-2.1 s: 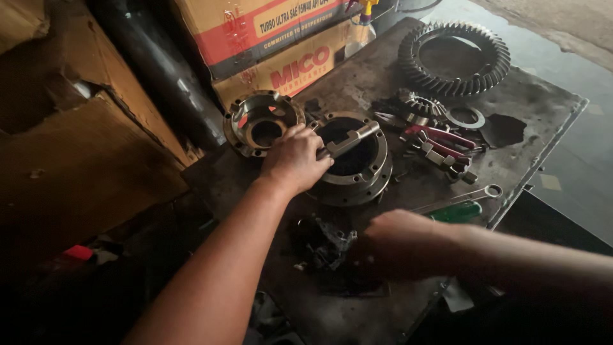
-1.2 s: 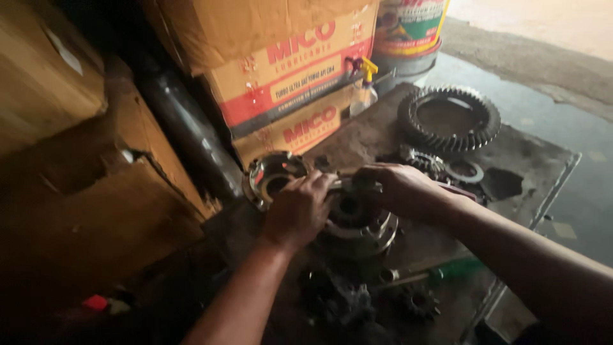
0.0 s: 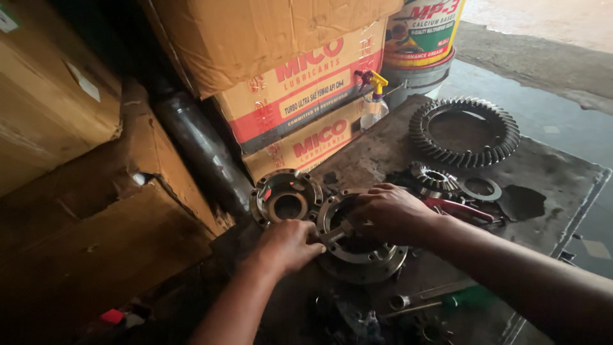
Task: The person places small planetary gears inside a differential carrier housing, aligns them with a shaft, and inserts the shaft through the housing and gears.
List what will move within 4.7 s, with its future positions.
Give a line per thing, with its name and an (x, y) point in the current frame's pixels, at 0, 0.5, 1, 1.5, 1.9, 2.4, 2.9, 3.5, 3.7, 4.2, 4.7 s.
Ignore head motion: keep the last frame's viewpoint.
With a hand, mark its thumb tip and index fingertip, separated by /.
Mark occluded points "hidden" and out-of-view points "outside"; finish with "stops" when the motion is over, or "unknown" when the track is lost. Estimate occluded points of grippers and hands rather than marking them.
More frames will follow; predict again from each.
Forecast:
notched steel cross shaft: (342, 231) (346, 231) (355, 224) (361, 217) (354, 219) (359, 228) stops
dark greasy rag: (353, 322) (353, 322) (353, 322) (353, 322) (353, 322) (362, 309) (402, 254) (436, 266) stops
dark scrap of sandpaper: hidden hidden hidden hidden hidden hidden hidden (376, 323) (392, 266) (380, 186) (370, 169)
left hand: (325, 250)/(314, 239) (326, 244)/(312, 236) (337, 235)/(313, 218) (359, 232)/(332, 206) (362, 225)/(344, 209) (380, 263)/(360, 247) (339, 259)/(330, 254) (359, 329)/(356, 317) outside/(374, 326) (369, 239)/(353, 246) (342, 167)/(351, 165)
right hand: (358, 232)/(350, 222) (359, 232)/(347, 211) (366, 229)/(351, 212) (407, 232)/(398, 220) (411, 330)/(414, 306) (369, 322)/(352, 299) (387, 257)/(381, 245) outside/(385, 335) (396, 297)/(391, 282) (375, 188)/(376, 176) (356, 174)/(357, 170)

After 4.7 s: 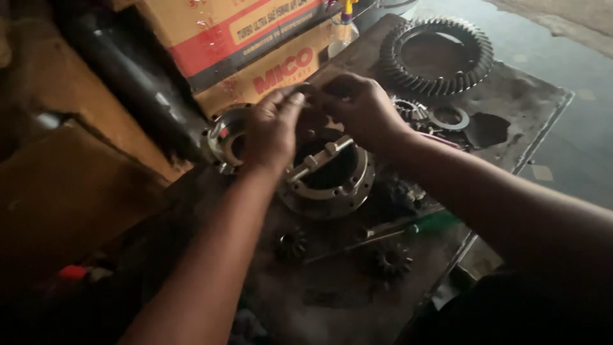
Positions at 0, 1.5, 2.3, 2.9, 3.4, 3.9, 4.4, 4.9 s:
dark round thrust washer: (304, 98) (293, 116) hidden hidden hidden hidden hidden hidden
dark scrap of sandpaper: (330, 93) (303, 102) (271, 94) (272, 93) (275, 83) hidden hidden hidden
left hand: (297, 91)/(309, 88) (283, 98)/(294, 98) (217, 58)/(272, 58) (225, 58)/(283, 58) (226, 64)/(276, 50) (217, 67)/(265, 48) (216, 58)/(240, 29) (202, 51)/(290, 56)
right hand: (314, 98)/(316, 95) (305, 116)/(296, 99) (270, 126)/(272, 70) (291, 93)/(273, 67) (280, 107)/(283, 66) (267, 98)/(285, 56) (267, 90)/(278, 48) (273, 102)/(262, 61)

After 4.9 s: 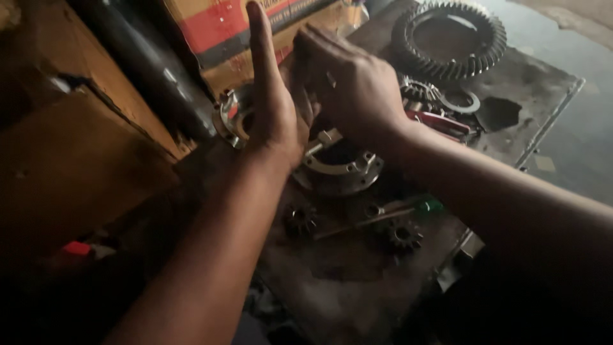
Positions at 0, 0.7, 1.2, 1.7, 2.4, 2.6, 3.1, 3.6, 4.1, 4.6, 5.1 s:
left hand: (248, 14)/(325, 29) (254, 17)/(293, 21) (292, 41)/(315, 36) (297, 50)/(306, 48) (290, 49)/(313, 43) (287, 47)/(303, 50) (280, 44)/(297, 45) (275, 46)/(328, 77) (278, 52)/(324, 61) (264, 48)/(275, 36) (302, 68)/(314, 62)
right hand: (311, 71)/(303, 29) (318, 70)/(301, 33) (319, 101)/(312, 64) (305, 103)/(295, 74) (308, 93)/(310, 60) (313, 87)/(315, 67) (310, 87)/(319, 68) (314, 77)/(316, 62) (320, 64)/(298, 77) (315, 72)/(307, 61) (314, 105)/(310, 78)

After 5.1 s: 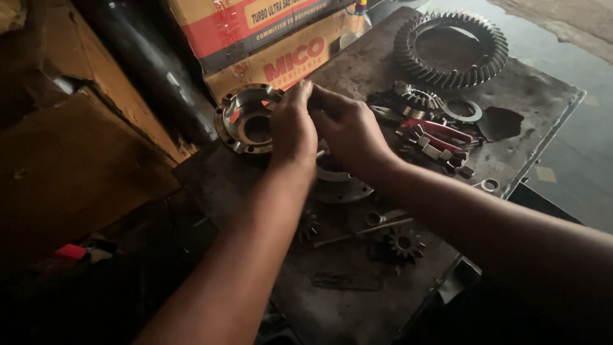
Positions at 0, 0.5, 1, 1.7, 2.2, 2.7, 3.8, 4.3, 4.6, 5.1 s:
dark round thrust washer: hidden (319, 104) (308, 99) hidden hidden hidden hidden hidden hidden hidden
left hand: (301, 77)/(312, 71) (311, 86)/(314, 78) (314, 96)/(321, 87) (285, 70)/(314, 72) (269, 53)/(296, 64) (266, 57)/(299, 55) (271, 48)/(305, 75) (277, 53)/(285, 29) (273, 55)/(293, 34) (273, 59)/(290, 40)
right hand: (313, 114)/(309, 87) (328, 102)/(318, 84) (331, 93)/(319, 79) (295, 113)/(293, 76) (301, 107)/(302, 71) (302, 91)/(311, 63) (301, 91)/(307, 55) (310, 77)/(311, 52) (304, 88)/(308, 59) (307, 91)/(309, 65)

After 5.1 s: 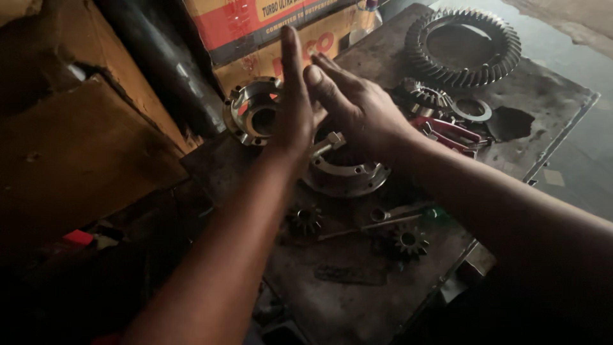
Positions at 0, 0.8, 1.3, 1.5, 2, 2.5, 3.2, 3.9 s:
left hand: (283, 45)/(300, 27) (273, 41)/(296, 31) (264, 37)/(285, 31) (270, 31)/(309, 42) (280, 32)/(333, 54) (276, 38)/(307, 37) (269, 30)/(309, 22) (307, 68)/(319, 70)
right hand: (317, 78)/(319, 53) (316, 78)/(323, 50) (323, 73)/(321, 48) (316, 72)/(321, 57) (310, 82)/(317, 46) (322, 67)/(322, 52) (313, 87)/(310, 60) (331, 93)/(314, 65)

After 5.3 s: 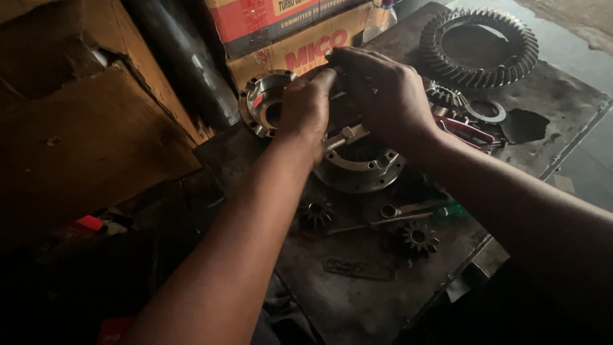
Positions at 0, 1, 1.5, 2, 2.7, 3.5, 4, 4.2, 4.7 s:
dark scrap of sandpaper: (344, 70) (331, 76) hidden hidden hidden hidden hidden hidden hidden
left hand: (332, 70)/(345, 71) (322, 74)/(332, 73) (303, 39)/(317, 30) (323, 43)/(326, 34) (296, 42)/(317, 29) (305, 38)/(308, 18) (291, 41)/(319, 31) (289, 30)/(341, 42) (292, 26)/(330, 30)
right hand: (349, 73)/(338, 48) (344, 84)/(324, 64) (331, 68)/(334, 45) (347, 47)/(328, 27) (336, 66)/(336, 40) (340, 62)/(344, 36) (334, 75)/(343, 35) (336, 74)/(343, 39) (333, 76)/(340, 43)

